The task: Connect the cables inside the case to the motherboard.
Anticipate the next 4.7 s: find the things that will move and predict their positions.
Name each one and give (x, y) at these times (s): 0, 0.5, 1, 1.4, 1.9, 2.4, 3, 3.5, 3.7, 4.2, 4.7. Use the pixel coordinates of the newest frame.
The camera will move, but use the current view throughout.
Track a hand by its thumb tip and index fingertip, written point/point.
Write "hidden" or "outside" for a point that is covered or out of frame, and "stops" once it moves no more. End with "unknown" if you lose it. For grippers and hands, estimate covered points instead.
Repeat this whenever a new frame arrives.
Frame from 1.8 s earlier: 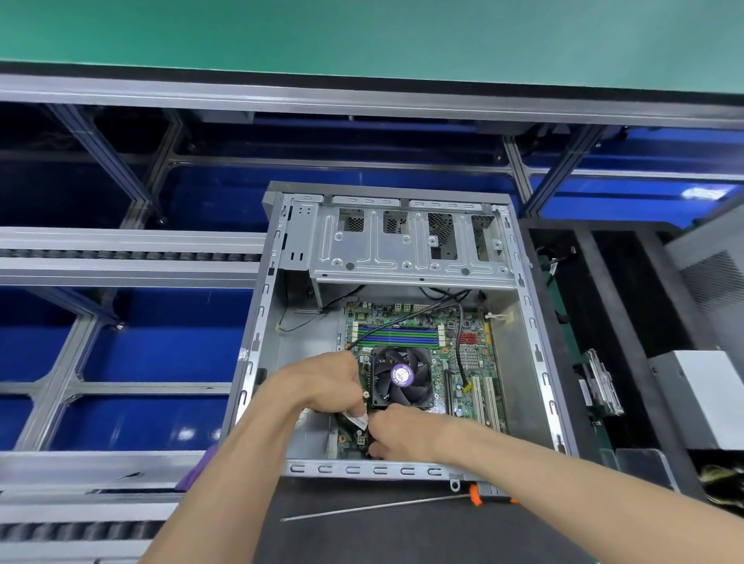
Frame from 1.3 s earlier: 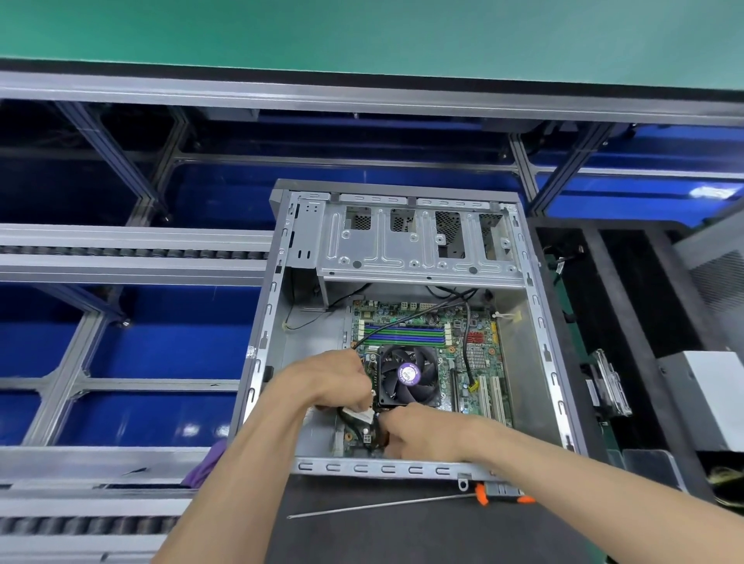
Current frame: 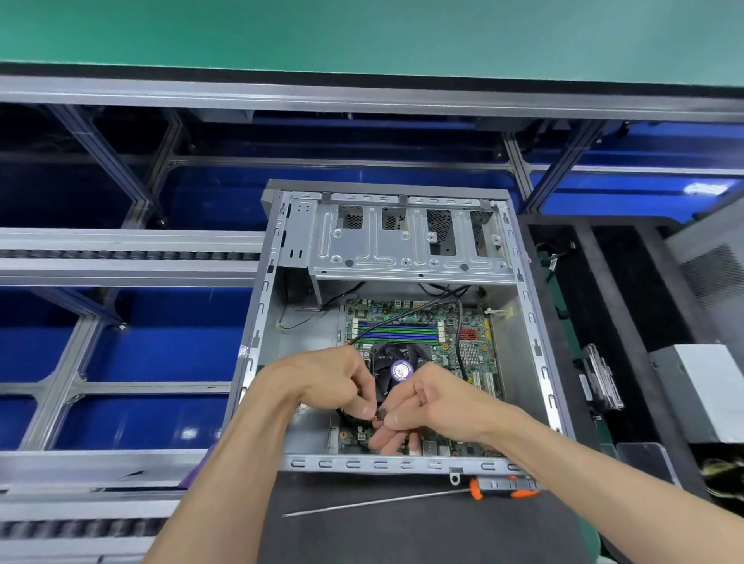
long black cable with white tag: (353, 342) (355, 341) (349, 346) (345, 349) stops
left hand: (370, 409)/(372, 413) (368, 411)/(373, 414) (371, 423)/(359, 424) (368, 442)/(375, 426) (372, 436)/(375, 423) (365, 434)/(365, 426) (367, 435)/(375, 425) (369, 443)/(368, 427) stops
right hand: (386, 419)/(381, 421) (378, 417)/(381, 428) (373, 432)/(373, 432) (375, 432)/(372, 431) (400, 439)/(377, 446) (401, 443)/(384, 448) (400, 446)/(370, 440) (404, 449)/(383, 453) (405, 449)/(379, 448) (406, 402)/(395, 337) (405, 414)/(390, 331)

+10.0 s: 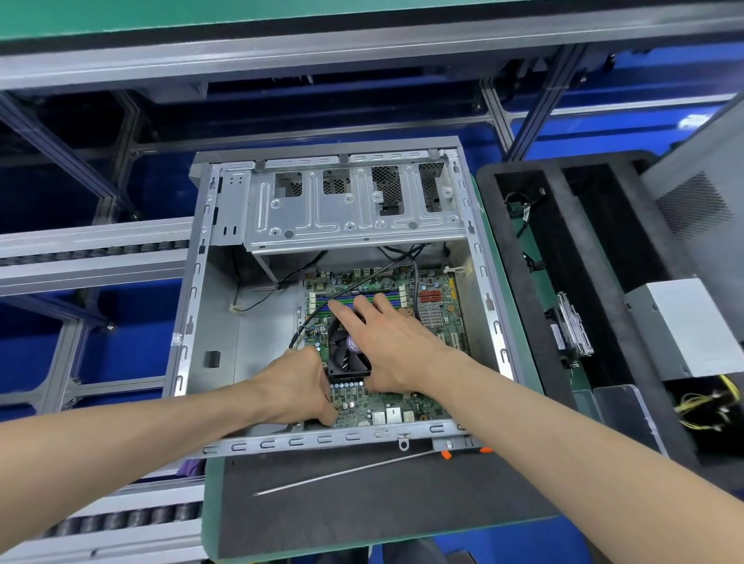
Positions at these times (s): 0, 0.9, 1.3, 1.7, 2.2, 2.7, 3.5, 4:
left hand: (334, 419)/(324, 411) (330, 415)/(330, 411) (332, 416)/(327, 410) (333, 422)/(323, 411) (333, 418)/(315, 407) (336, 417)/(313, 411) (339, 408)/(327, 400) (340, 415)/(314, 392)
right hand: (374, 377)/(335, 297) (374, 377)/(335, 297) (374, 376)/(335, 297) (372, 377)/(334, 297) (372, 377)/(335, 295) (373, 377)/(335, 296) (366, 389)/(328, 290) (367, 389)/(318, 304)

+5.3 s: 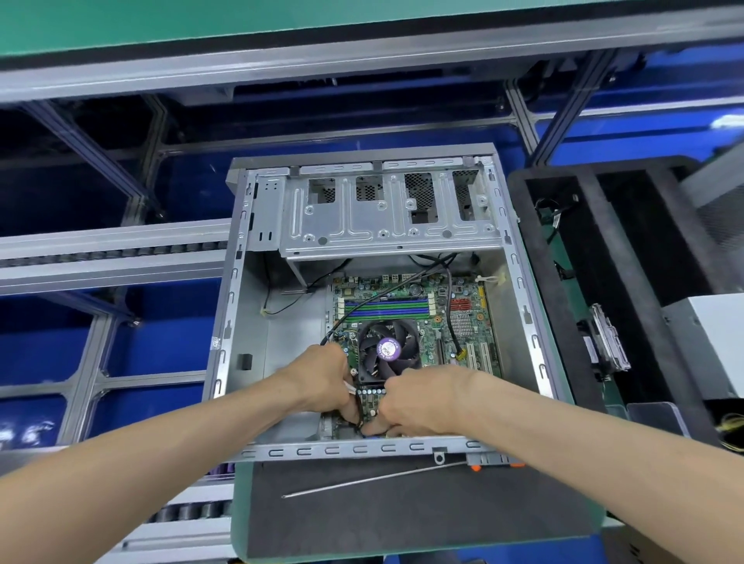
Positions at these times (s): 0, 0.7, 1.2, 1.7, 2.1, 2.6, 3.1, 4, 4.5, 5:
long black cable with white tag: (329, 335) (331, 330) (331, 331) (332, 331) (331, 330) (334, 327) (346, 304) (348, 295) (330, 398) (330, 398)
black cable with yellow connector: (449, 315) (449, 315) (449, 315) (449, 315) (449, 315) (449, 315) (446, 281) (448, 302) (448, 294) (471, 288)
left hand: (356, 419)/(341, 402) (363, 422)/(342, 395) (361, 420)/(340, 391) (363, 420)/(340, 388) (357, 419)/(339, 391) (358, 417)/(342, 397) (359, 305)/(366, 295) (362, 292)/(375, 284) (441, 326)/(430, 306) (430, 325)/(426, 288)
right hand: (382, 421)/(359, 423) (392, 409)/(382, 405) (387, 409)/(365, 417) (387, 409)/(371, 412) (395, 405)/(395, 405) (397, 418)/(375, 420) (432, 292)/(437, 298) (453, 263)/(433, 276) (442, 272)/(440, 292) (449, 286)/(438, 296)

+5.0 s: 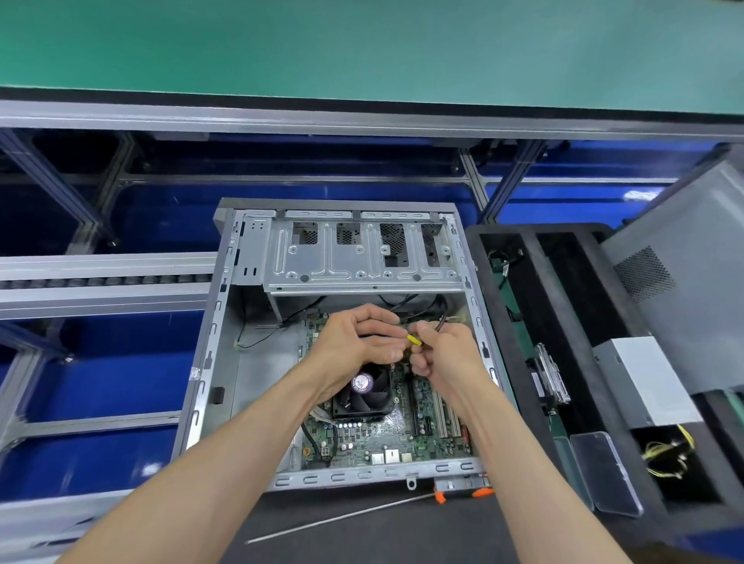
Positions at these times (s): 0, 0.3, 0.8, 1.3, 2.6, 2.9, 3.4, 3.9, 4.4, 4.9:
black cable with yellow connector: (437, 327) (437, 326) (435, 322) (432, 324) (440, 321) (445, 316) (445, 314) stops
left hand: (402, 360)/(398, 326) (408, 357)/(402, 323) (411, 358)/(405, 320) (414, 349)/(403, 335) (435, 344)/(431, 341) (454, 332)/(447, 323) (454, 335)/(447, 329) (456, 339)/(450, 330) (457, 337)/(451, 326) (456, 339)/(448, 334)
right hand: (418, 324)/(408, 334) (417, 322)/(407, 328) (415, 320)/(403, 323) (414, 324)/(403, 331) (385, 416)/(392, 408) stops

